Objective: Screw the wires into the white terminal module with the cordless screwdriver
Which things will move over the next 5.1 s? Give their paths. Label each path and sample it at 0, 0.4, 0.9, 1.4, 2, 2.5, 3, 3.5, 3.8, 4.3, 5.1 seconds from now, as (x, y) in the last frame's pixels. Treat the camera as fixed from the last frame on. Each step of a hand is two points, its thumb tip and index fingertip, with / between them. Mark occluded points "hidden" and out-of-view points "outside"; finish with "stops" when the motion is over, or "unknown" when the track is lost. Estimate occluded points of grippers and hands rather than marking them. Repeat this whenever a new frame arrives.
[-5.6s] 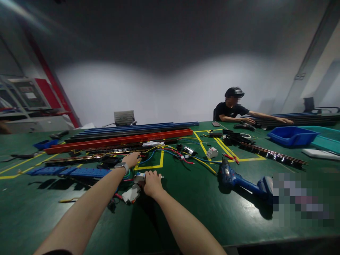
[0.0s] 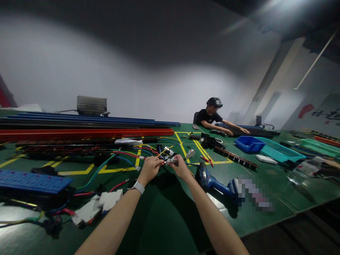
blue cordless screwdriver: (217, 186) (217, 186) (217, 186) (219, 188) (218, 185) (211, 183) (199, 192) (196, 191) (192, 194) (194, 196) (196, 194)
white terminal module: (173, 161) (170, 164) (171, 166) (172, 170) (171, 171) (169, 167) (166, 166) (165, 166) (163, 166) (164, 166) (168, 167)
left hand: (162, 163)/(165, 162) (163, 165)/(166, 164) (167, 169)/(170, 163) (168, 171)/(167, 169) (167, 171)/(167, 169) (166, 169)/(166, 167) (164, 170)/(166, 166) (164, 169)/(166, 167) (164, 169)/(166, 166) (164, 170)/(168, 167) (170, 169)/(170, 167)
right hand: (170, 163)/(173, 159) (169, 165)/(172, 160) (173, 169)/(173, 163) (202, 173)/(198, 164) (212, 187)/(207, 170) (202, 176)/(202, 171) (190, 188)/(189, 187) (186, 189)/(185, 183) (182, 194)/(178, 184) (185, 196)/(181, 183) (189, 194)/(185, 188)

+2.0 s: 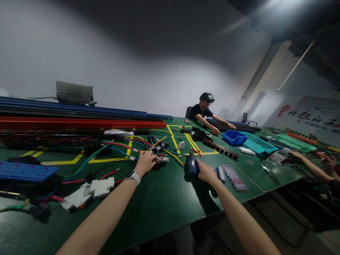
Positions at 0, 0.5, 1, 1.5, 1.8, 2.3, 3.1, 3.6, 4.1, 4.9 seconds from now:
blue cordless screwdriver: (204, 172) (198, 170) (187, 177) (184, 176) (181, 179) (183, 180) (185, 180) stops
white terminal module: (163, 160) (161, 157) (158, 156) (157, 156) (155, 156) (156, 156) (160, 157) stops
right hand: (199, 173)/(196, 159) (191, 163)/(191, 159) (179, 173)/(178, 172) (176, 174)/(174, 169) (172, 178)/(168, 170) (175, 180)/(171, 169) (177, 178)/(174, 173) stops

